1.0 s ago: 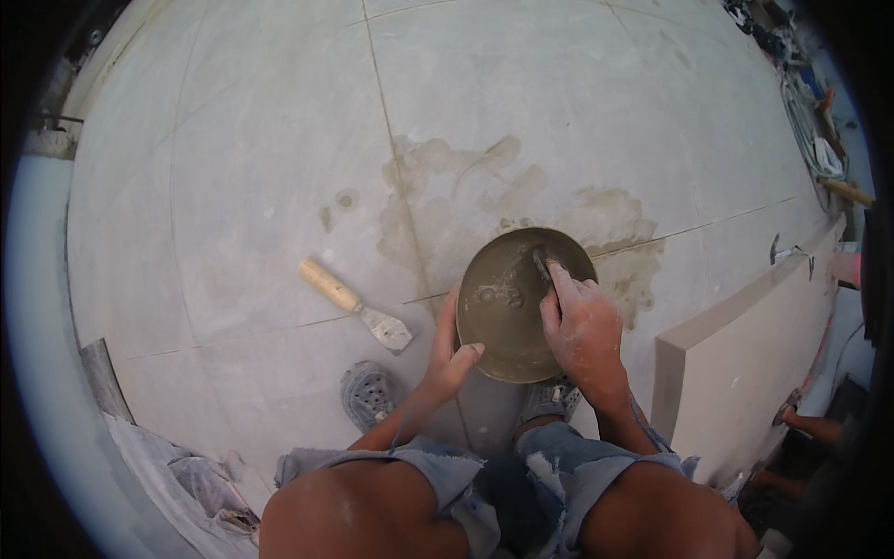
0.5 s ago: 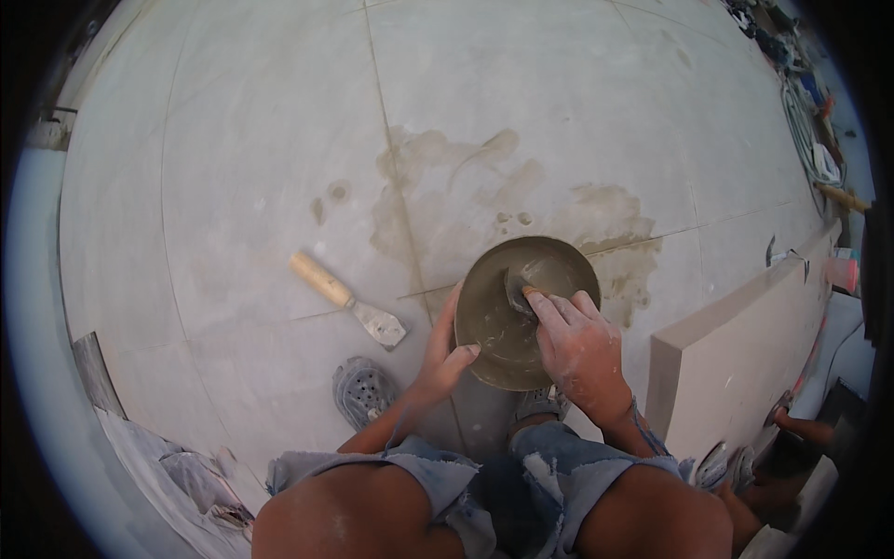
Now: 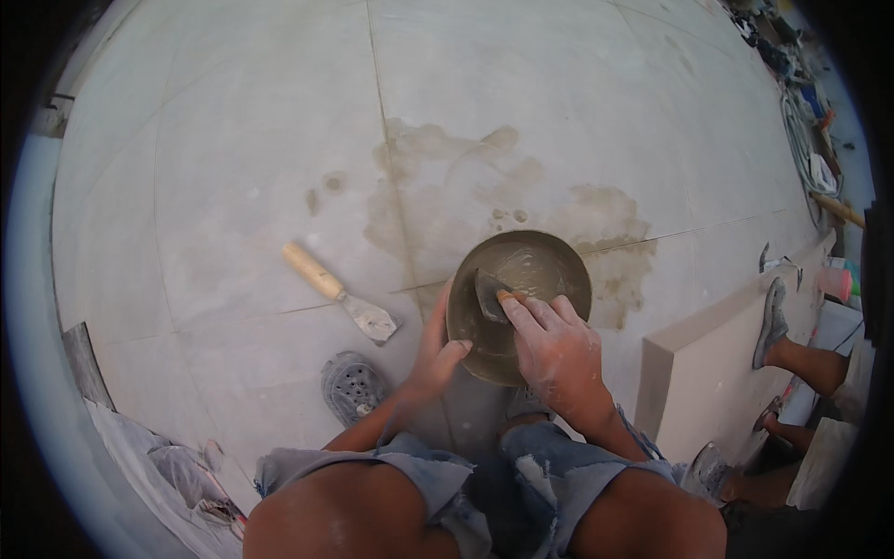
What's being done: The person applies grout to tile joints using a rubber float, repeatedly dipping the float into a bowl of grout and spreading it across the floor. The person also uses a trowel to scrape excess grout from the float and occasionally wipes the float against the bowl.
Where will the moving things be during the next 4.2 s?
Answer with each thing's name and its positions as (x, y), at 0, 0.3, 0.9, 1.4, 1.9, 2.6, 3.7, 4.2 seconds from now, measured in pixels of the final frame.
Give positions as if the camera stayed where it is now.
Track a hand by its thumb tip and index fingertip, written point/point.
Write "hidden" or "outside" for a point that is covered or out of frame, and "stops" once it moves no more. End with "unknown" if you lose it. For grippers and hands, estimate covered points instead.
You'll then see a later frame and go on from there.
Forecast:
round grout bowl: (518, 307) (518, 306) (518, 305) (511, 307) (460, 267) (465, 269) (524, 316) (530, 288)
black rubber grout float: (493, 296) (522, 292) (519, 311) (512, 313) (491, 297) (506, 290) (511, 310) (544, 281)
left hand: (461, 349)/(456, 278) (462, 346)/(456, 274) (462, 348)/(456, 276) (451, 345)/(453, 285) (406, 298)/(408, 291) (414, 301)/(419, 298) (468, 347)/(467, 286) (475, 317)/(474, 253)
right hand: (523, 329)/(507, 296) (547, 325)/(526, 293) (548, 341)/(530, 309) (528, 347)/(517, 309) (480, 315)/(477, 300) (503, 319)/(500, 285) (527, 343)/(527, 309) (555, 309)/(554, 279)

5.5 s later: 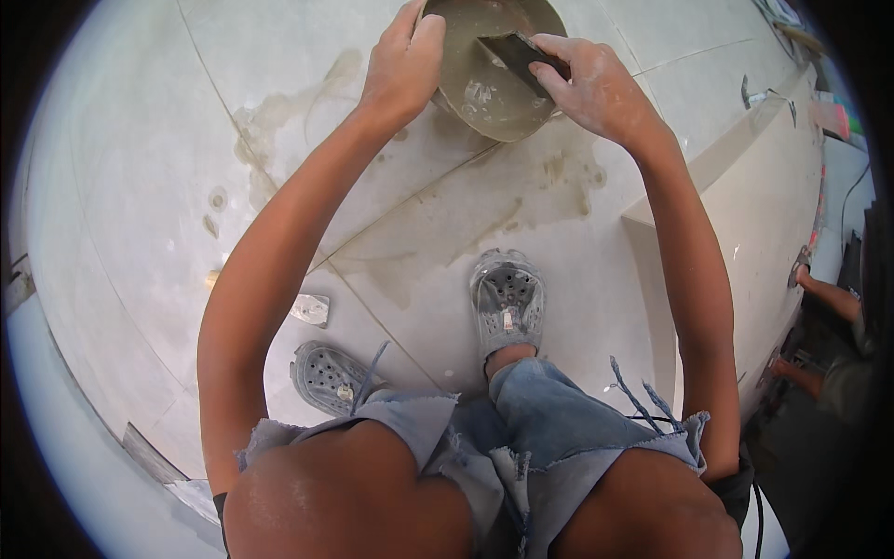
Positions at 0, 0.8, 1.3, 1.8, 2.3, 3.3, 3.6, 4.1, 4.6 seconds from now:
round grout bowl: (493, 61) (520, 64) (535, 72) (537, 89) (541, 91) (391, 50) (305, 153) (322, 186) (322, 188)
black rubber grout float: (522, 60) (526, 50) (555, 59) (575, 77) (573, 80) (599, 29) (478, 36) (534, 96) (528, 80)
left hand: (425, 21)/(439, 15) (467, 6)/outside (499, 13)/outside (524, 17)/outside (535, 24)/outside (296, 67)/(322, 68) (236, 196)/(256, 181) (261, 223)/(278, 210) (269, 224)/(274, 201)
right hand: (542, 69)/(536, 51) (557, 61)/(539, 41) (589, 69)/(566, 60) (599, 75)/(584, 68) (598, 85)/(585, 80) (622, 33)/(611, 15) (512, 24)/(488, 26) (571, 85)/(542, 84) (569, 82)/(541, 78)

